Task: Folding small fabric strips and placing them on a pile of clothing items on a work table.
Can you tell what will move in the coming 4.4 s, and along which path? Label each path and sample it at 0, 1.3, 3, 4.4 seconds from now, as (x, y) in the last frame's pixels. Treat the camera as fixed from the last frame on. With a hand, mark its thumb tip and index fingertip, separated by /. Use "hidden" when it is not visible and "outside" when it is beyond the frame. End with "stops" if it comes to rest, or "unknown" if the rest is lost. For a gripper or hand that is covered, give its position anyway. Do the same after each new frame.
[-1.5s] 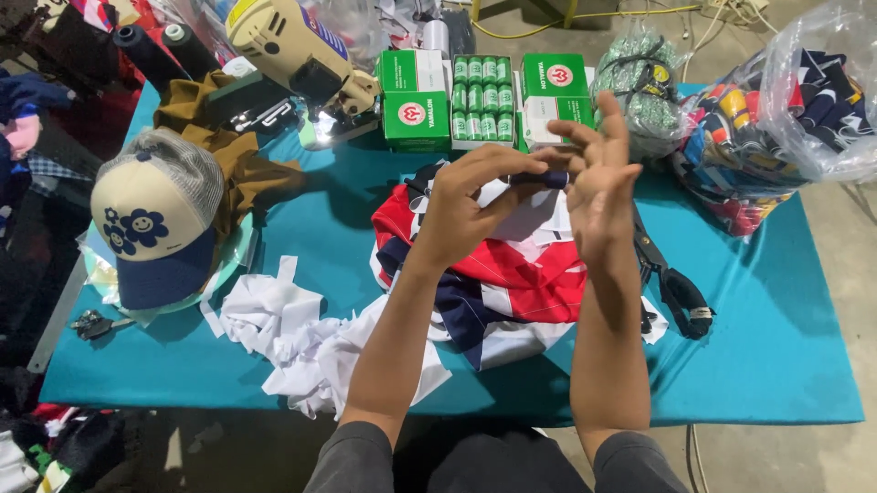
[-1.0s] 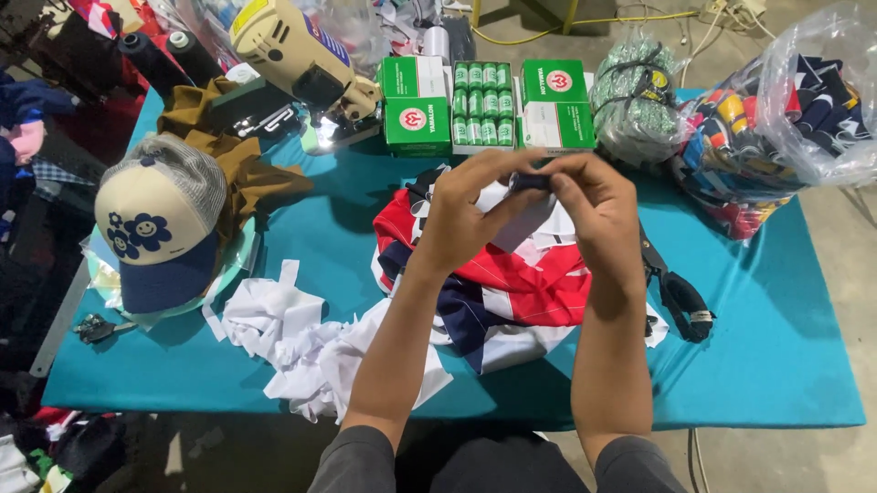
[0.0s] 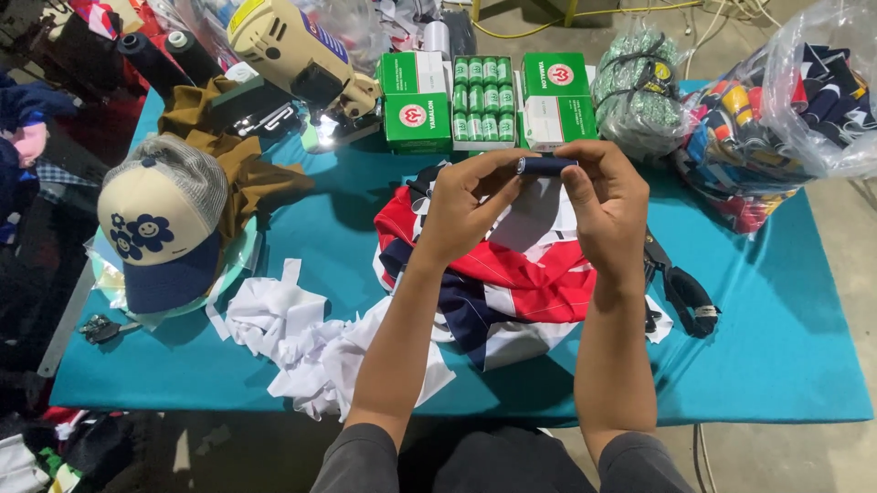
navy and white rolled fabric strip: (547, 166) (543, 176) (588, 153) (546, 141)
left hand: (521, 181)/(535, 151) (530, 187)/(544, 161) (310, 426)/(310, 451) (524, 179)/(497, 90)
right hand: (572, 164)/(561, 151) (555, 173)/(554, 157) (598, 161)/(611, 144) (558, 148)/(557, 130)

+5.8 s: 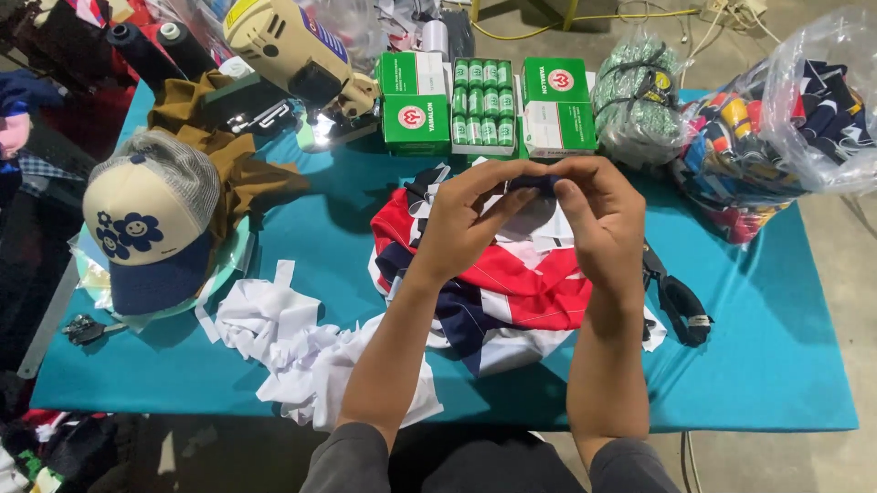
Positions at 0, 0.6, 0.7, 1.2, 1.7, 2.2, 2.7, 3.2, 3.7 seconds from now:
left hand: (524, 194)/(542, 166) (526, 197)/(539, 160) (524, 194)/(536, 162) (534, 207)/(549, 188) (529, 210)/(537, 169) (529, 205)/(533, 175) (525, 206)/(533, 165) stops
right hand: (570, 183)/(557, 156) (554, 186)/(552, 164) (550, 189)/(551, 162) (626, 192)/(610, 114) (545, 197)/(544, 171) (543, 196)/(548, 170) (542, 189)/(543, 167) stops

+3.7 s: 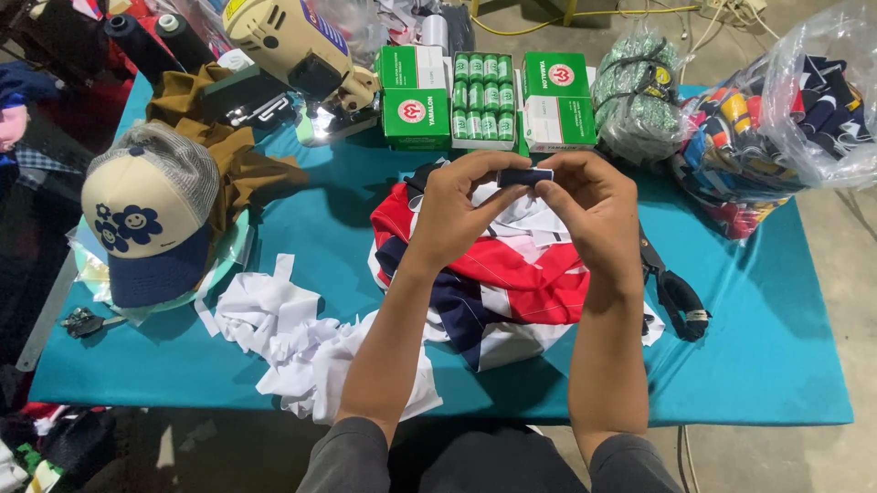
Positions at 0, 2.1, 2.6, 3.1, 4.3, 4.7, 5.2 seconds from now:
black and white fabric strip: (417, 190) (417, 190) (417, 190) (417, 190) (464, 203) (438, 169) (436, 157)
red, white and navy garment: (495, 281) (495, 281) (495, 281) (495, 281) (512, 277) (505, 261) (505, 261)
left hand: (523, 189)/(531, 154) (540, 219)/(532, 187) (544, 217)/(534, 186) (538, 210)/(535, 185) (466, 198)/(454, 173) (409, 141)/(425, 164) (401, 137)/(421, 162)
right hand: (543, 186)/(543, 161) (787, 77)/(813, 63) (791, 95)/(791, 77) (869, 31)/(853, 37) (561, 205)/(558, 205) (604, 242)/(611, 218) (659, 237)/(649, 212)

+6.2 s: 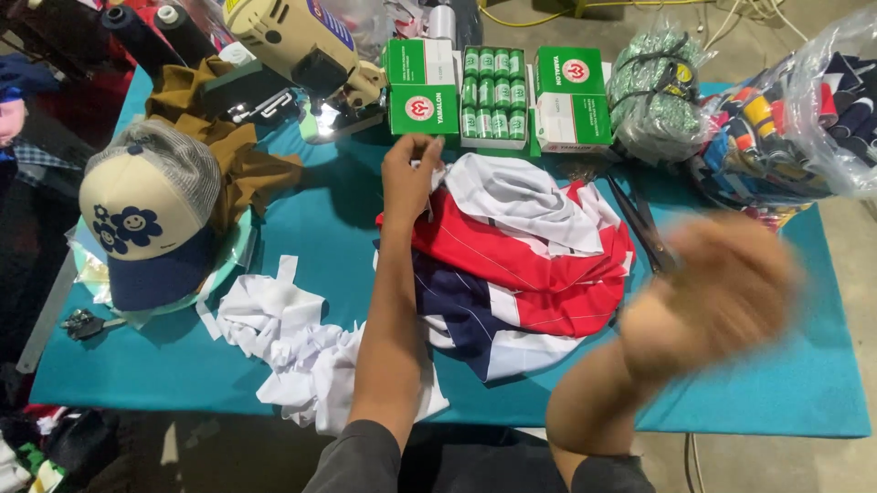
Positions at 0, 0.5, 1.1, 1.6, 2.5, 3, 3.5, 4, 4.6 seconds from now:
black and white fabric strip: (434, 175) (519, 171) (501, 154) (496, 162) (454, 220) (443, 211) (456, 183) (499, 185) (514, 203)
red, white and navy garment: (507, 271) (507, 271) (507, 271) (507, 271) (519, 289) (507, 286) stops
left hand: (440, 140)/(440, 150) (533, 195)/(519, 127) (324, 127)/(340, 126) (300, 144)/(297, 118) (280, 129)/(296, 127) (389, 122)/(400, 122) (445, 134)/(455, 124) (525, 177)/(527, 148) (520, 182)/(527, 168)
right hand: (657, 210)/(649, 193) (538, 174)/(532, 173) (638, 157)/(652, 166) (644, 161)/(668, 190) (650, 168)/(651, 171) (544, 229)/(545, 202) (482, 223)/(475, 203) (504, 204)/(508, 188) (534, 188)/(525, 176)

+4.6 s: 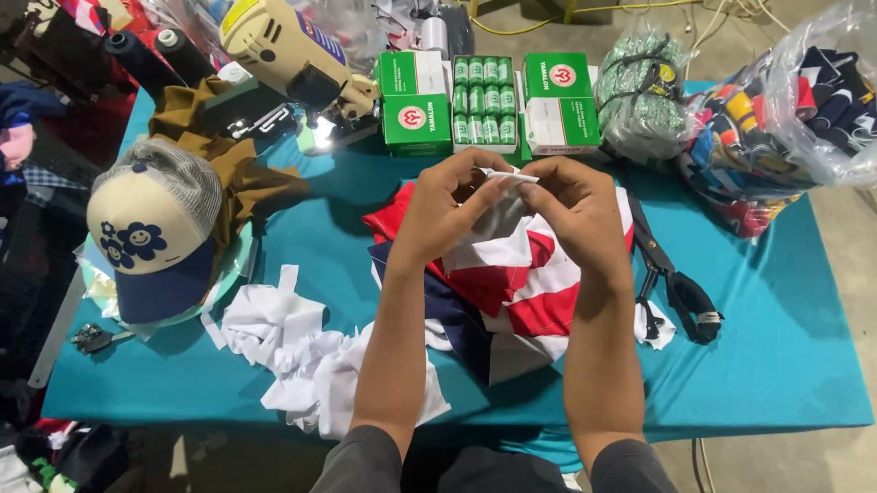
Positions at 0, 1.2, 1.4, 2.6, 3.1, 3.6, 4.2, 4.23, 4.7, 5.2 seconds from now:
black and white fabric strip: (503, 203) (513, 212) (517, 212) (507, 221) (531, 203) (530, 192) (570, 165) (577, 168) (598, 146) (577, 142)
left hand: (506, 181)/(512, 167) (515, 190)/(520, 186) (520, 189)/(526, 184) (511, 196)/(518, 187) (528, 194)/(533, 181) (546, 170)/(546, 158) (536, 224)/(537, 172) (527, 228)/(534, 194) (371, 132)/(385, 114) (331, 115)/(340, 105)
right hand: (521, 187)/(512, 176) (532, 190)/(526, 178) (537, 189)/(532, 178) (521, 192)/(519, 181) (548, 185)/(549, 176) (566, 158)/(555, 175) (619, 132)/(625, 134) (645, 127)/(650, 130) (832, 179)/(826, 161) (817, 178)/(811, 166)

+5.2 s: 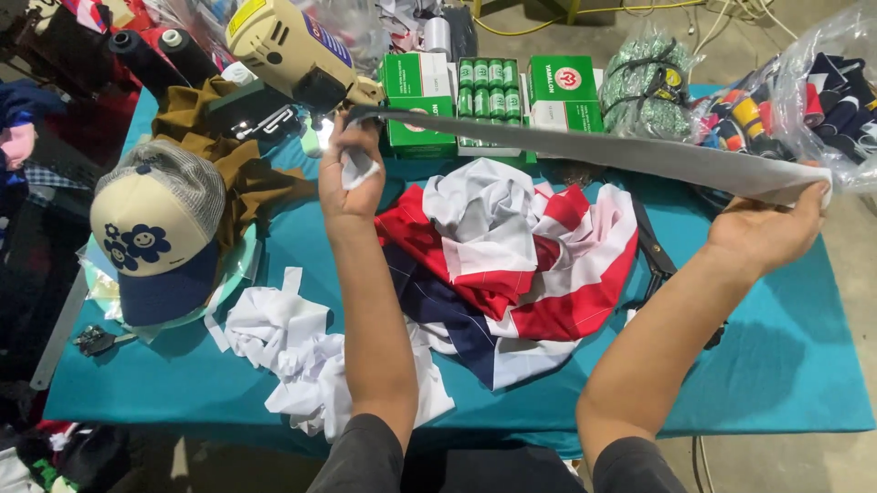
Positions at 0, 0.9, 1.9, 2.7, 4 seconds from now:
black and white fabric strip: (582, 148) (619, 190) (560, 203) (533, 221) (503, 162)
left hand: (336, 120)/(345, 110) (561, 227)/(558, 214) (474, 173)/(465, 159) (487, 206)/(480, 198) (279, 132)/(299, 129)
right hand: (821, 186)/(816, 173) (714, 156)/(678, 135) (660, 153)/(727, 135) (578, 219)/(572, 227) (735, 163)/(706, 185)

